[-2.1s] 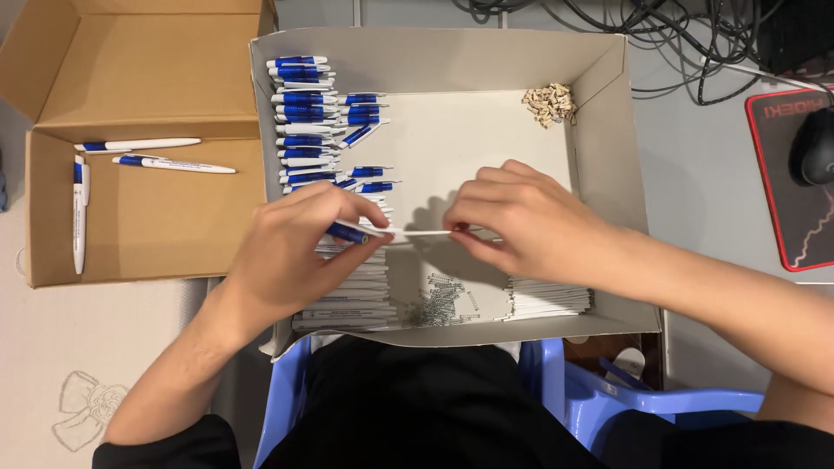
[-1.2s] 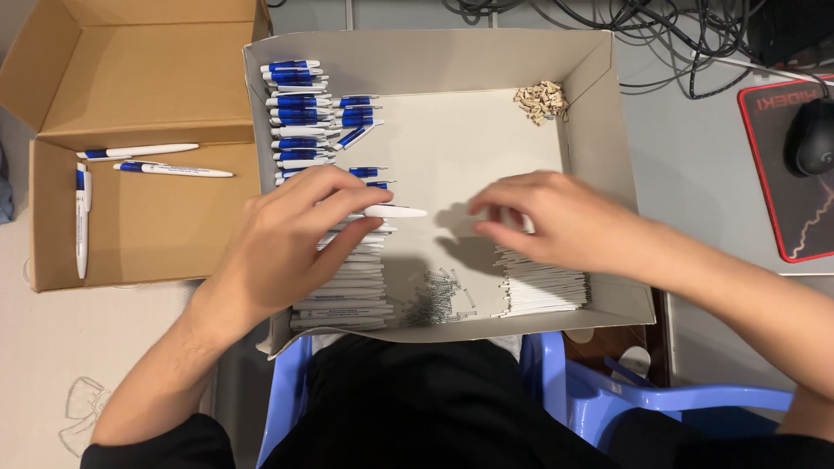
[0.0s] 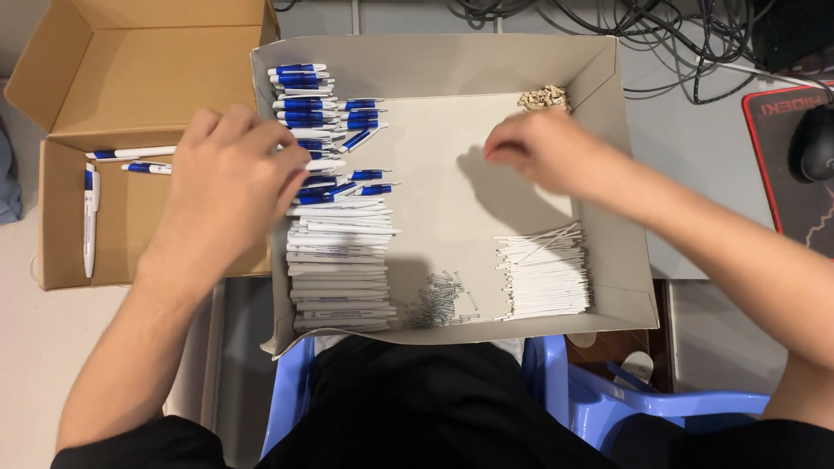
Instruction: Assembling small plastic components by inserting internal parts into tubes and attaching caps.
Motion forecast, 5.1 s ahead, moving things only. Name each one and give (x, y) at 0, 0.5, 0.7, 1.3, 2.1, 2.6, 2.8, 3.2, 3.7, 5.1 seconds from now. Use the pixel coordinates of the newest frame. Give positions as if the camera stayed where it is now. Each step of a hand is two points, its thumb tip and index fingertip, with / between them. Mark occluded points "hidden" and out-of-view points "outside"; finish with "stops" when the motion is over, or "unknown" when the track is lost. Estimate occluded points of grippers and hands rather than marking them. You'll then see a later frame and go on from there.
white pen barrel with blue print: (162, 168) (162, 168) (162, 168) (162, 168) (346, 172) (458, 264) (452, 267) (453, 286) (454, 286) (463, 285)
blue pen cap with white clip: (138, 167) (138, 167) (138, 167) hidden hidden (406, 247) (398, 248) (404, 262) (411, 262) (421, 260)
left hand: (297, 161)/(287, 170) (237, 161)/(259, 179) (239, 161)/(261, 178) (176, 158)/(177, 154) (293, 165)/(305, 151) (420, 247)/(414, 232) (401, 243)/(398, 232) (409, 251)/(408, 233) (409, 242)/(416, 223) (407, 229)/(399, 238)
right hand: (492, 157)/(489, 158) (540, 96)/(541, 111) (532, 111)/(541, 128) (556, 124)/(550, 130) (516, 170)/(500, 162) (480, 233)/(468, 233) (484, 228)/(480, 242) (481, 225)/(472, 224) (481, 222)/(478, 220) (483, 237)/(508, 243)

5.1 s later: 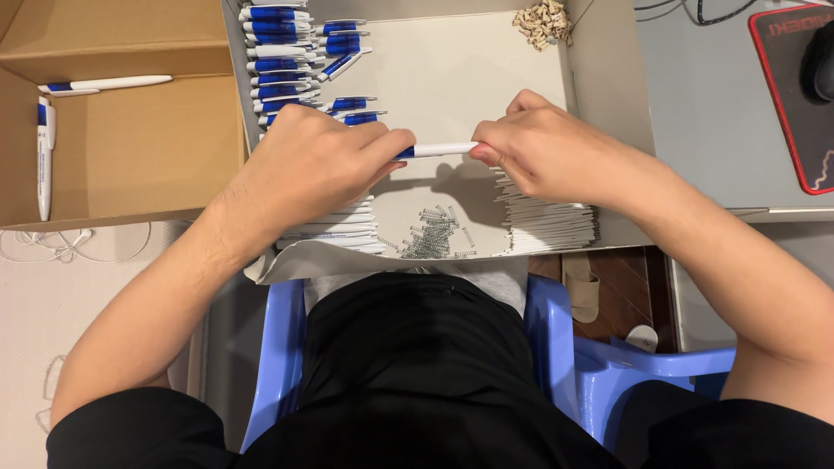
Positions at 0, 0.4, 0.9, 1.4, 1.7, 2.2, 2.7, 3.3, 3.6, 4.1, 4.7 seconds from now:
white pen barrel with blue print: (451, 149) (451, 150) (452, 144) (462, 141) (459, 141) (454, 151) (464, 153) (464, 153) (463, 158) (457, 161) (470, 168)
blue pen cap with white clip: (405, 152) (408, 153) (405, 153) (402, 148) (402, 149) (403, 159) (403, 161) (404, 161) (405, 164) (406, 168) (408, 175)
left hand: (392, 141)/(383, 150) (404, 155)/(372, 157) (408, 162)/(401, 135) (399, 149)/(380, 149) (400, 151)/(387, 146) (404, 164)/(393, 158) (402, 163)/(389, 160) (401, 164)/(378, 164) (403, 167)/(378, 168) (403, 170)/(375, 175) (404, 179)/(379, 182)
right hand: (476, 158)/(504, 166) (486, 153)/(513, 166) (480, 144)/(498, 161) (477, 151)/(481, 149) (480, 143)/(480, 144) (479, 150)/(476, 148) (479, 161)/(463, 143) (478, 164)/(468, 144) (479, 166)/(481, 152) (478, 162)/(475, 156) (480, 180)/(480, 165)

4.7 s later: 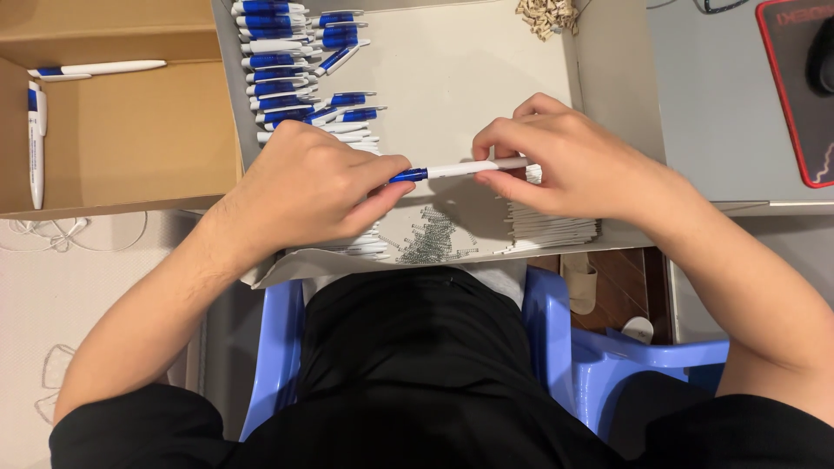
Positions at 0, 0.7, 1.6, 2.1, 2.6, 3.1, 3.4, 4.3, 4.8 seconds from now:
white pen barrel with blue print: (472, 167) (468, 151) (460, 153) (471, 149) (466, 146) (475, 143) (488, 127) (513, 147) (517, 148)
blue pen cap with white clip: (409, 175) (407, 159) (413, 154) (415, 153) (412, 151) (411, 141) (403, 121) (416, 89) (433, 112)
left hand: (405, 179)/(380, 182) (402, 165)/(395, 159) (400, 155)/(379, 167) (414, 171)/(403, 140) (410, 159)/(402, 134) (395, 139)/(391, 135) (388, 125)/(393, 116) (398, 84)/(403, 72) (414, 104)/(425, 97)
right hand: (482, 180)/(482, 164) (481, 166)/(488, 147) (480, 161)/(477, 145) (482, 157)/(485, 142) (477, 159)/(464, 141) (483, 152)/(475, 134) (495, 141)/(489, 124) (470, 108)/(478, 139) (487, 118)/(438, 147)

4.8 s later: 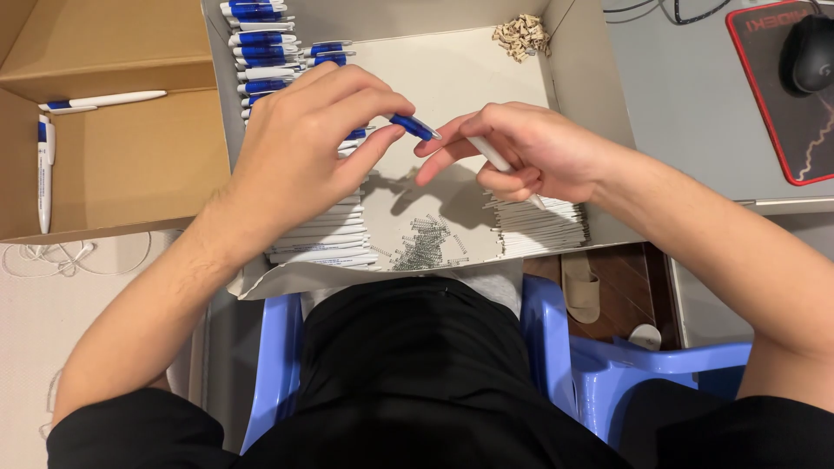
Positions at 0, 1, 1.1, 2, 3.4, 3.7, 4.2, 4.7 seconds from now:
white pen barrel with blue print: (495, 158) (496, 122) (497, 123) (598, 52) (564, 130) (584, 127) hidden hidden
blue pen cap with white clip: (413, 126) (266, 43) (271, 59) hidden hidden hidden hidden hidden
thin white ink refill: hidden hidden hidden hidden (415, 196) (410, 189) (407, 184) (398, 176)
left hand: (396, 120)/(405, 113) (253, 47)/(246, 35) (257, 61)/(256, 46) (226, 91)/(230, 95) (408, 212)/(399, 209) (388, 200)/(377, 213) (358, 195)/(349, 207) (338, 187)/(338, 195)
right hand: (465, 131)/(422, 160) (413, 191)/(388, 166) (413, 194)/(387, 163) (499, 81)/(518, 82) (441, 193)/(465, 190) (455, 190)/(479, 184) (471, 185)/(478, 172) (478, 167)/(484, 170)

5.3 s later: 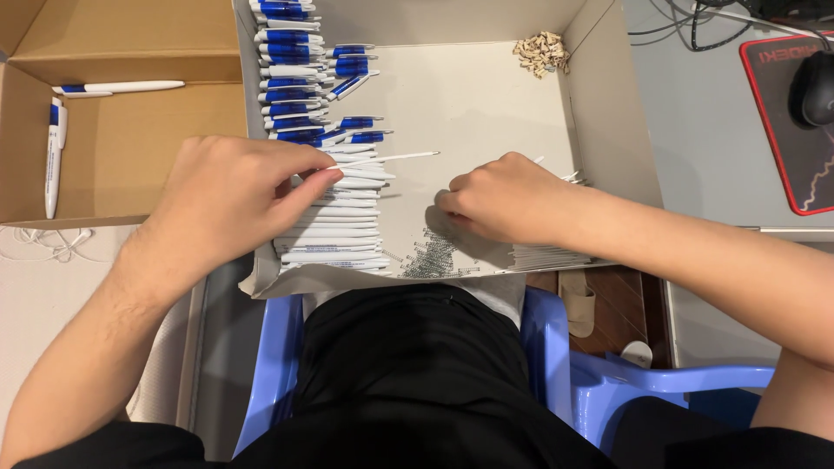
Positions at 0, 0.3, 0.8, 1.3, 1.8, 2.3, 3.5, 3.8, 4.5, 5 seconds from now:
white pen barrel with blue print: (538, 160) (552, 160) (584, 134) (614, 111) (626, 124) (443, 170) (339, 148) (342, 152) (319, 156) (319, 156)
thin white ink refill: (384, 159) (386, 158) (416, 180) (495, 167) (521, 185) hidden hidden hidden hidden hidden
left hand: (326, 171)/(322, 183) (329, 169)/(325, 182) (393, 179)/(366, 205) (401, 198)/(399, 176) (390, 197)/(374, 197) (443, 180)/(442, 149) (294, 138)/(290, 150) (268, 136)/(262, 176) (255, 103)/(238, 128) (89, 94)/(82, 74)
right hand: (456, 212)/(473, 210) (456, 228)/(463, 219) (457, 179)/(443, 175) (516, 158)/(530, 159) (563, 172)/(562, 179) (467, 178)/(450, 161) (465, 175)/(472, 171) (410, 182)/(399, 148) (375, 171)/(360, 161) (414, 146)/(403, 146)

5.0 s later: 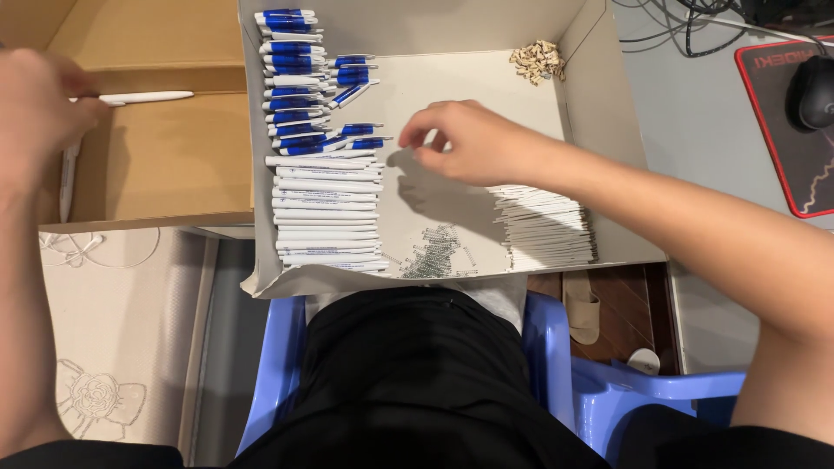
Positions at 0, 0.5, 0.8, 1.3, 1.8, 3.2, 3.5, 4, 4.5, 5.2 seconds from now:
white and blue ballpoint pen: (133, 98) (156, 101) (184, 114) (233, 173) (284, 127) (449, 183) (436, 174) (436, 175) (437, 179) (440, 181)
left hand: (103, 105)/(97, 87) (119, 113)/(116, 105) (133, 127)/(132, 128) (184, 177)/(181, 200) (200, 126)/(214, 150) (414, 192)/(421, 182) (399, 186)/(401, 172) (407, 202)/(411, 170) (403, 191)/(404, 176) (403, 192)/(399, 203)
right hand: (411, 152)/(401, 153) (472, 145)/(458, 147) (489, 139)/(472, 139) (493, 151)/(477, 149) (504, 149)/(487, 147) (461, 182)/(444, 173) (475, 162)/(468, 176) (475, 165)/(476, 179) (475, 173)/(485, 191) (470, 177)/(484, 185)

